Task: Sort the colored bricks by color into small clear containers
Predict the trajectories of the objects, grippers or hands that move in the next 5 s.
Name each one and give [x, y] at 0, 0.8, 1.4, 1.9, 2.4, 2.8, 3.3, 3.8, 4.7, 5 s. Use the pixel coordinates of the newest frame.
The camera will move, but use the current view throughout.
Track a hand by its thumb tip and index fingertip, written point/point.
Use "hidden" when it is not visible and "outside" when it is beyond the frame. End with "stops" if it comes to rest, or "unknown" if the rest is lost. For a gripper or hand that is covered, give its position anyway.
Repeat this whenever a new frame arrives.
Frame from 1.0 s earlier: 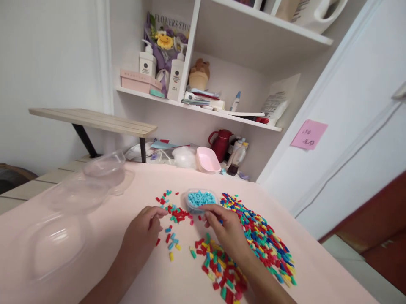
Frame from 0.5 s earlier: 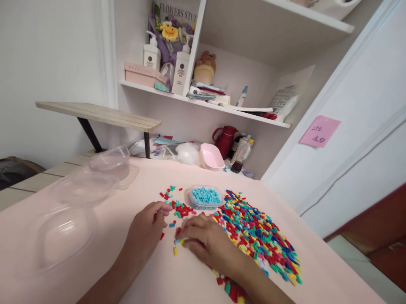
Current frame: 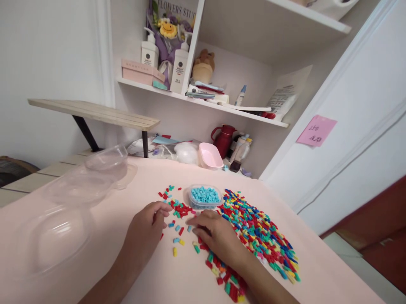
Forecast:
light blue brick: [190, 228] [207, 202] hidden hidden hidden hidden hidden hidden hidden hidden
light blue brick: [178, 228] [178, 228] [184, 229] [190, 229] [189, 228] [189, 227] [209, 196] hidden hidden hidden
light blue brick: [176, 241] [176, 241] [176, 241] [176, 241] [176, 241] [176, 241] [176, 241] [176, 241] [218, 194] hidden
right hand: [197, 230]/[188, 226] [210, 205]/[204, 204] [190, 235]/[182, 237] [197, 234]/[183, 227] [200, 220]/[191, 216] [196, 226]/[185, 223] [210, 200]/[207, 195] [186, 238]/[173, 232] [222, 192]/[218, 188] [208, 214]/[198, 211]

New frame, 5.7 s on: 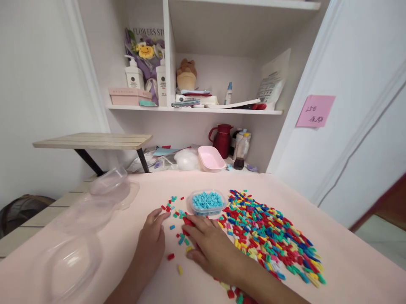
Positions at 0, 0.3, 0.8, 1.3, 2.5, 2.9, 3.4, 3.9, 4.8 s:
bunch of mostly red and green bricks: [186, 228] [184, 232] [186, 238] [189, 246] stops
left hand: [161, 226]/[171, 215] [165, 225]/[170, 212] [178, 225]/[175, 209] [174, 214]/[181, 213] [164, 238]/[189, 217] [172, 229]/[189, 221] [175, 227]/[188, 223] [176, 227]/[188, 223] [173, 223]/[184, 224]
right hand: [190, 255]/[182, 230] [195, 242]/[185, 226] [196, 245]/[185, 239] [204, 231]/[192, 230] [198, 238]/[188, 224] [210, 223]/[200, 219] [207, 221]/[201, 222] [219, 199]/[213, 198] [200, 235]/[190, 229]

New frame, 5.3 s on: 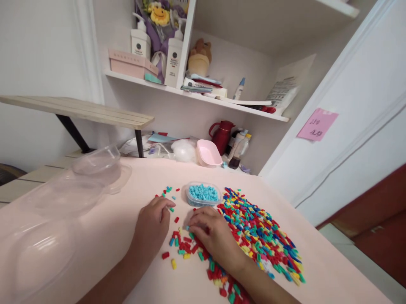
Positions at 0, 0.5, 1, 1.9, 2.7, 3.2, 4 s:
left hand: [165, 209]/[175, 208] [144, 200]/[154, 195] [154, 207]/[163, 202] [161, 212]/[164, 211] [201, 175]/[197, 173] [174, 189]/[176, 191] [194, 176]/[192, 177]
right hand: [193, 227]/[189, 229] [222, 192]/[217, 188] [203, 225]/[191, 224] [199, 231]/[188, 233] [197, 237]/[187, 233] [200, 237]/[189, 234] [268, 183]/[253, 178]

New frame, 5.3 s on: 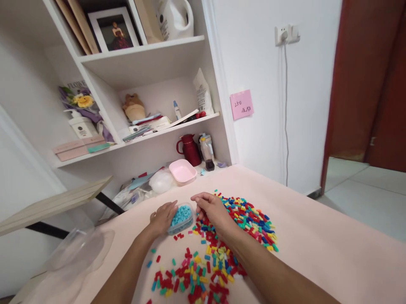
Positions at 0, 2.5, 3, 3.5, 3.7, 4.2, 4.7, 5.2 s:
clear plastic lid: [54, 285] [54, 285] outside [66, 269] [84, 243] [173, 219] stops
left hand: [175, 207]/[177, 203] outside outside unknown
right hand: [194, 200]/[191, 200] [208, 213]/[206, 208] [208, 214]/[205, 208] [203, 206]/[201, 203] [193, 209]/[189, 199] [194, 209]/[194, 194] [192, 248]/[178, 229] [194, 238]/[181, 224]

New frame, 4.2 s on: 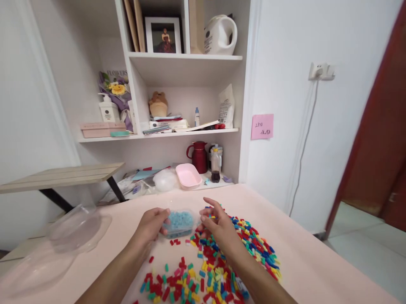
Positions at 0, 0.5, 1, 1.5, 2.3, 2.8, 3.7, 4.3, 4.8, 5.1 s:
left hand: [173, 209]/[168, 218] [169, 210]/[160, 225] [169, 215]/[160, 226] [171, 213]/[174, 207] [169, 211]/[171, 207] [166, 214]/[170, 208] [164, 240]/[173, 220] [161, 238]/[169, 218] [161, 233]/[167, 226] [152, 221]/[157, 218]
right hand: [202, 214]/[203, 200] [191, 253]/[180, 230] [194, 243]/[183, 226] [199, 230]/[191, 212] [199, 234]/[188, 216] [196, 231]/[185, 219] [194, 230]/[182, 219] [195, 233]/[185, 214] [198, 230]/[189, 213] [199, 224]/[192, 210]

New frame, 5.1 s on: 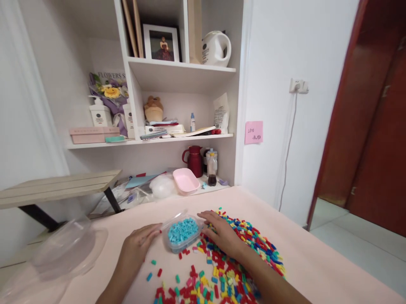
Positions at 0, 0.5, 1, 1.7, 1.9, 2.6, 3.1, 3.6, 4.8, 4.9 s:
clear plastic lid: [180, 226] [181, 222] [186, 227] [181, 225] [182, 227] [181, 231] [180, 232] [182, 231] [174, 234] [175, 236]
left hand: [159, 231]/[162, 228] [161, 220]/[164, 223] [172, 227]/[170, 243] [170, 226]/[165, 245] [169, 226]/[163, 245] [161, 228]/[159, 227] [171, 245]/[174, 226] [175, 254]/[174, 229] [168, 254]/[174, 230] [168, 254]/[173, 231]
right hand: [206, 230]/[197, 216] [206, 216]/[201, 204] [204, 215]/[200, 215] [207, 217]/[203, 214] [207, 221]/[200, 215] [193, 240]/[187, 229] [193, 241]/[186, 229] [192, 247]/[185, 230] [173, 237]/[170, 221] [174, 243]/[172, 222]

